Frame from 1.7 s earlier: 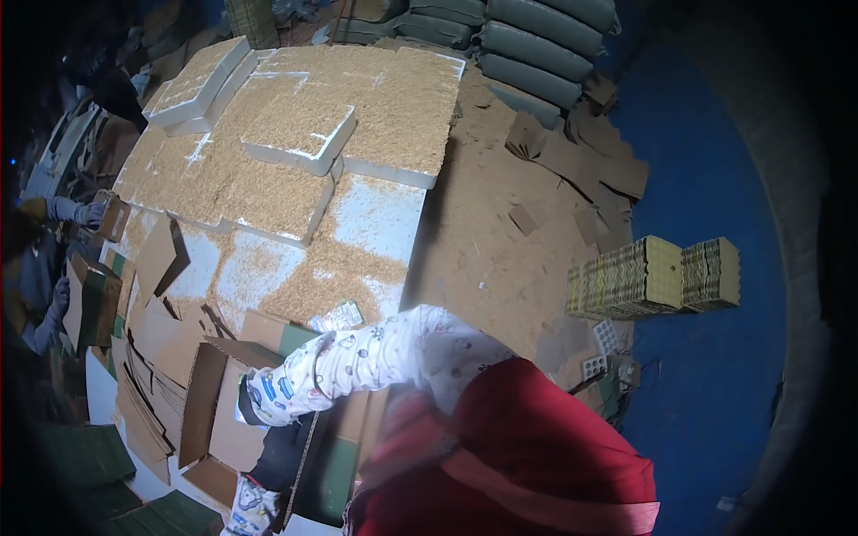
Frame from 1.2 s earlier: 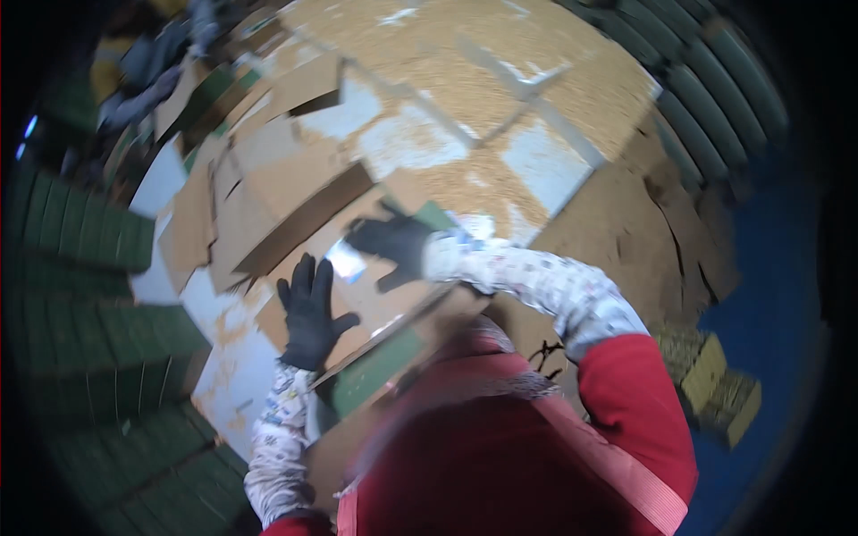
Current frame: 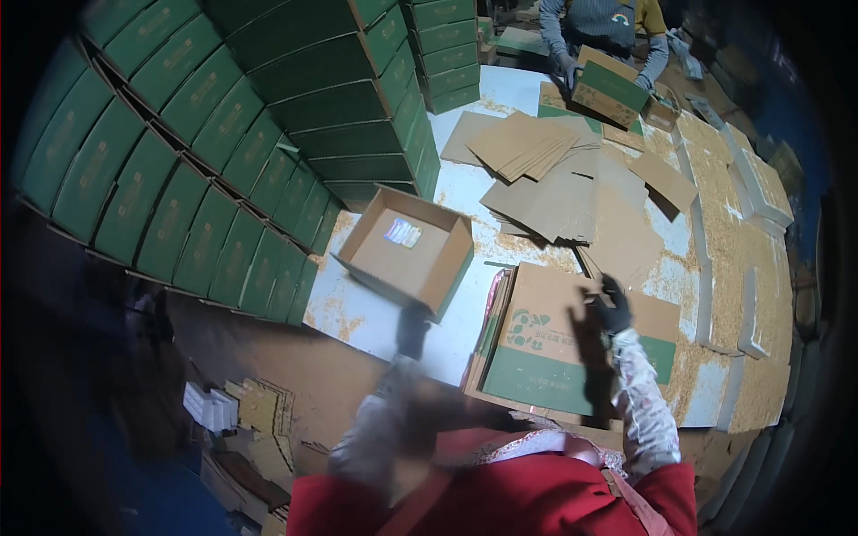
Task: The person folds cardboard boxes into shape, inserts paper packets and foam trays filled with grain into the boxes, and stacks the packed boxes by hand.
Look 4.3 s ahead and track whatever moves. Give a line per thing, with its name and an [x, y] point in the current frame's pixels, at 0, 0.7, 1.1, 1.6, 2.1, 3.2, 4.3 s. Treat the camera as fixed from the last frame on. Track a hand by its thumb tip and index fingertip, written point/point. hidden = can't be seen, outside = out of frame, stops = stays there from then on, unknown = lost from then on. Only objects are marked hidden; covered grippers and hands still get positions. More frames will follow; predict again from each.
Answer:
green and brown cardboard box: [579, 342] [608, 334] [623, 346] [585, 320] [574, 305] [607, 306] [628, 304]
white foam tray of grain: [761, 311] [761, 311] [761, 311] [761, 311] [761, 311] [757, 304] [623, 306]
left hand: [414, 323]/[411, 312] [562, 301]/[534, 274] [634, 385]/[638, 343] [601, 350]/[609, 319] [543, 284]/[539, 235] [552, 288]/[564, 275] [558, 258]/[560, 241]
right hand: [590, 296]/[596, 278] [708, 340]/[688, 342] [643, 318]/[641, 259] [621, 299]/[621, 288] [605, 360]/[604, 343] [761, 330]/[757, 325] [662, 324]/[677, 291]

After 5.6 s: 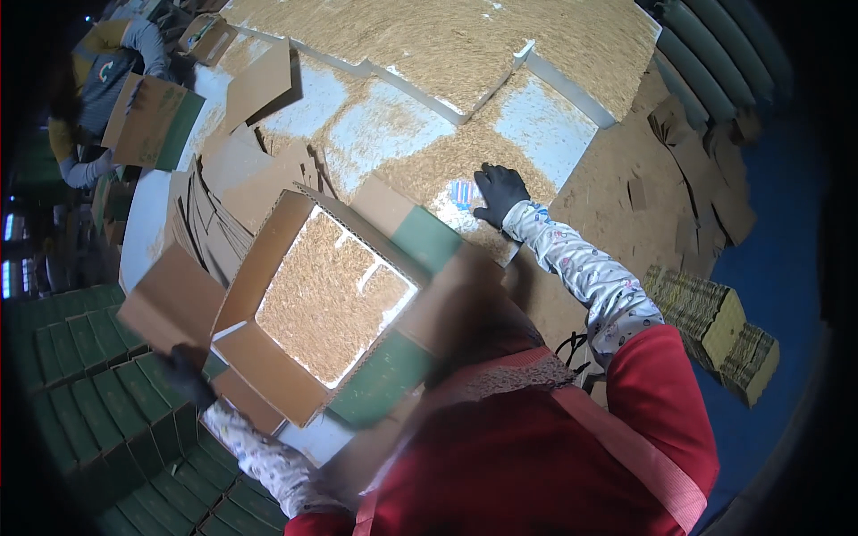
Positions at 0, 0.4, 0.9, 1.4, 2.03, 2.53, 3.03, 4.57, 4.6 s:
green and brown cardboard box: [319, 306] [319, 306] [319, 306] [319, 306] [319, 306] [308, 318] [262, 349] [225, 442] [225, 442]
green and brown cardboard box: [395, 342] [395, 342] [395, 342] [395, 342] [395, 342] [395, 342] [395, 342] [321, 387] [331, 384]
brown cardboard sheet: [174, 306] [274, 345] [305, 322] [324, 306] [299, 332] [299, 332] [258, 384] [222, 457] [222, 457]
small printed paper packet: [464, 194] [453, 190] [454, 190] [454, 190] [319, 283] [335, 291] [289, 339] [227, 436] [227, 436]
left hand: [179, 348]/[171, 346] [252, 448]/[238, 417] [272, 407]/[252, 376] [327, 384]/[297, 344] [338, 381]/[322, 355] [333, 339]/[278, 313] [259, 466]/[247, 458] [317, 404]/[253, 433] [332, 408]/[272, 428]
right hand: [478, 199]/[481, 186] [473, 205]/[470, 191] [473, 207]/[463, 184] [469, 201]/[463, 183] [340, 304]/[334, 296] [360, 270]/[319, 230] [312, 290]/[310, 291] [389, 400]/[350, 380] [376, 407]/[335, 388]

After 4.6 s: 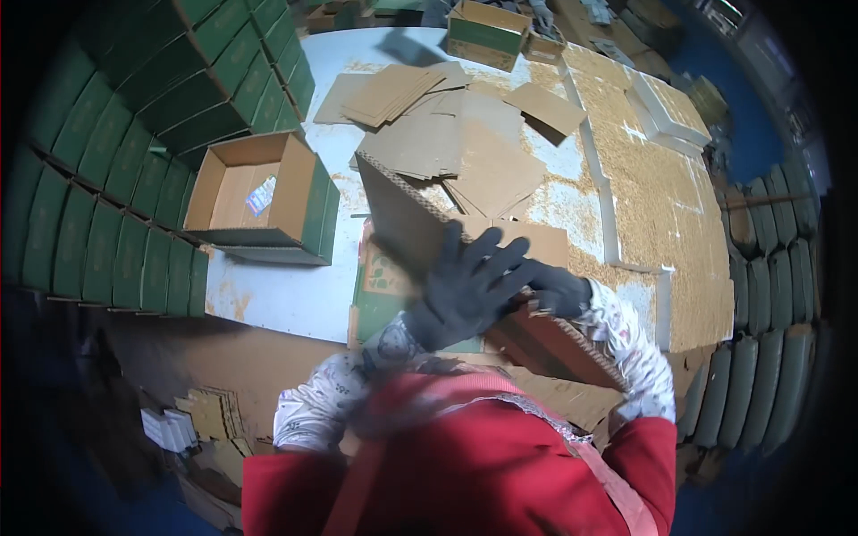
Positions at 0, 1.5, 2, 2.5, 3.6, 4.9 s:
green and brown cardboard box: [476, 275] [498, 245] [489, 244] [488, 238] [508, 245] [508, 245]
white foam tray of grain: [634, 225] [634, 225] [629, 239] [615, 213] [499, 252] [491, 259]
left hand: [487, 282]/[477, 234] [431, 321]/[448, 312] [416, 219]/[433, 204] [425, 214]/[440, 199] [431, 175]/[428, 159] [396, 148]/[393, 122]
right hand: [524, 311]/[504, 276] [515, 311]/[506, 299] [610, 257]/[609, 264] [638, 262]/[635, 255] [550, 296]/[564, 271] [571, 320]/[577, 317]

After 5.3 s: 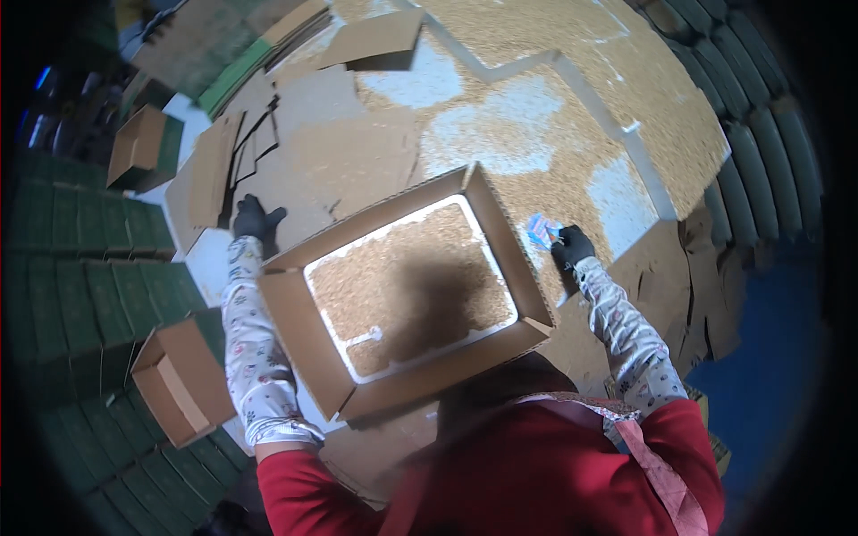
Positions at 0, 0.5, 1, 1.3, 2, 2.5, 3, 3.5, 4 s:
green and brown cardboard box: [406, 292] [406, 292] [406, 292] [406, 292] [395, 287] [235, 288] [173, 387] [162, 390] [162, 390]
green and brown cardboard box: [431, 375] [431, 375] [431, 375] [431, 375] [431, 375] [431, 375] [431, 375] [432, 307] [424, 422]
brown cardboard sheet: [288, 188] [287, 203] [337, 284] [382, 289] [392, 291] [249, 313] [164, 401] [150, 414] [150, 414]
small printed paper packet: [543, 230] [552, 231] [551, 184] [416, 268] [400, 263] [251, 276] [164, 385] [153, 414] [153, 414]
left hand: [279, 215]/[248, 201] [278, 224]/[256, 216] [371, 350]/[376, 331] [438, 364]/[448, 341] [356, 353]/[315, 332] [193, 456]/[185, 452] [198, 425]/[196, 409] [365, 363]/[337, 345] [363, 367]/[287, 391]
right hand: [552, 242]/[557, 236] [552, 245]/[557, 239] [552, 205]/[559, 189] [459, 299]/[448, 291] [456, 239]/[466, 208] [323, 258]/[303, 263] [213, 321]/[218, 306] [528, 210]/[535, 190] [573, 253]/[511, 254]

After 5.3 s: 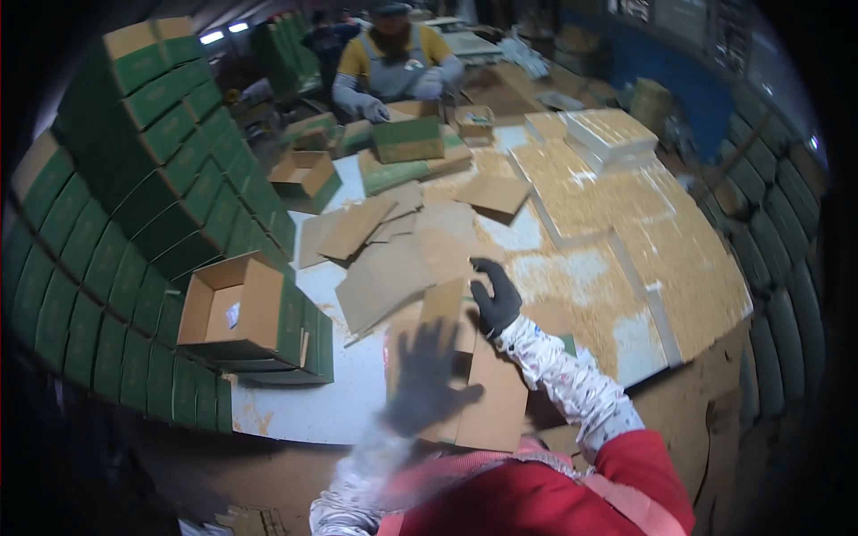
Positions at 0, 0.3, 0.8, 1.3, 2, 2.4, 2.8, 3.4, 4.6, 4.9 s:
green and brown cardboard box: [463, 375] [422, 344] [478, 329] [480, 332] [488, 328] stops
white foam tray of grain: [574, 210] [574, 210] [574, 210] [563, 220] [551, 218] [492, 253] [483, 328] [489, 341] hidden hidden
brown cardboard sheet: [385, 281] [385, 281] [385, 281] [385, 281] [385, 281] [385, 281] [385, 281] [385, 281] [499, 319] [498, 327]
left hand: [459, 378]/[436, 327] [383, 360]/[378, 343] [416, 317]/[422, 308] [414, 319]/[415, 314] [418, 320]/[425, 311] [399, 272]/[425, 272] [423, 296]/[424, 277] [368, 302]/[348, 274] [458, 367]/[463, 361] [472, 377]/[489, 354]
right hand: [477, 289]/[480, 268] [464, 372]/[462, 358] [521, 308]/[511, 285] [561, 242]/[563, 240] [568, 233]/[571, 229] [560, 268]/[553, 234] [548, 345]/[550, 304] [587, 323]/[588, 310] [576, 368]/[578, 354] [577, 369]/[580, 351]

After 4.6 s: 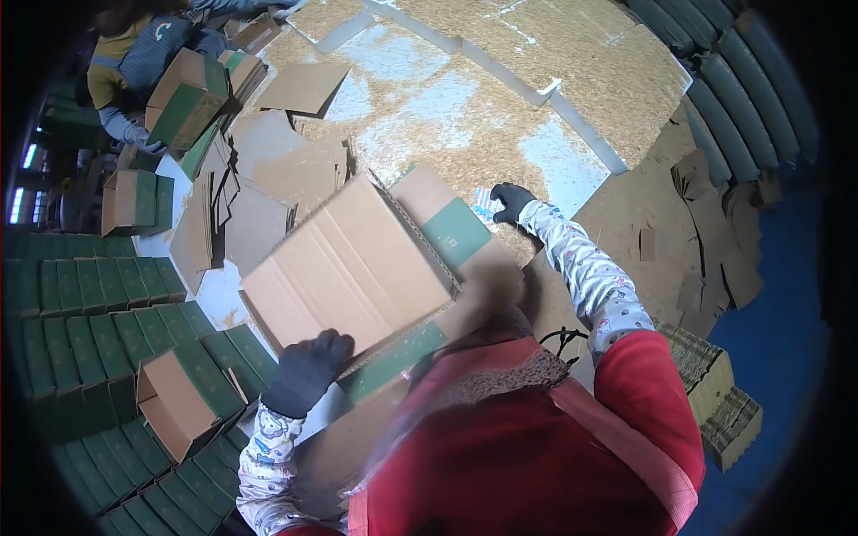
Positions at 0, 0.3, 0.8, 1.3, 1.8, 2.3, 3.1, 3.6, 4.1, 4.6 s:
green and brown cardboard box: [351, 275] [351, 275] [351, 275] [351, 275] [338, 295] [366, 271] [169, 379] [161, 395] stops
green and brown cardboard box: [432, 288] [432, 288] [432, 288] [432, 288] [432, 288] [432, 288] [432, 288] [432, 288] [408, 239] [405, 259]
brown cardboard sheet: [345, 271] [350, 279] [360, 268] [359, 281] [359, 281] [374, 274] hidden hidden hidden hidden
small printed paper packet: [485, 202] [490, 201] [494, 194] [476, 174] [359, 267] [382, 257] [169, 359] [154, 384] hidden hidden
left hand: [338, 352]/[338, 344] [356, 357]/[359, 317] [402, 313]/[417, 255] [343, 347]/[328, 305] [318, 349]/[307, 317] [333, 339]/[309, 325] [200, 423]/[203, 413] [278, 385]/[270, 384] [295, 359]/[263, 368] [364, 415]/[333, 404]
right hand: [498, 217]/[493, 199] [500, 219]/[494, 194] [490, 186]/[492, 186] [481, 170]/[482, 168] [421, 252]/[383, 235] [406, 214]/[423, 188] [175, 328]/[180, 318] [369, 210]/[367, 183] [509, 180]/[465, 199] [339, 326]/[290, 284]

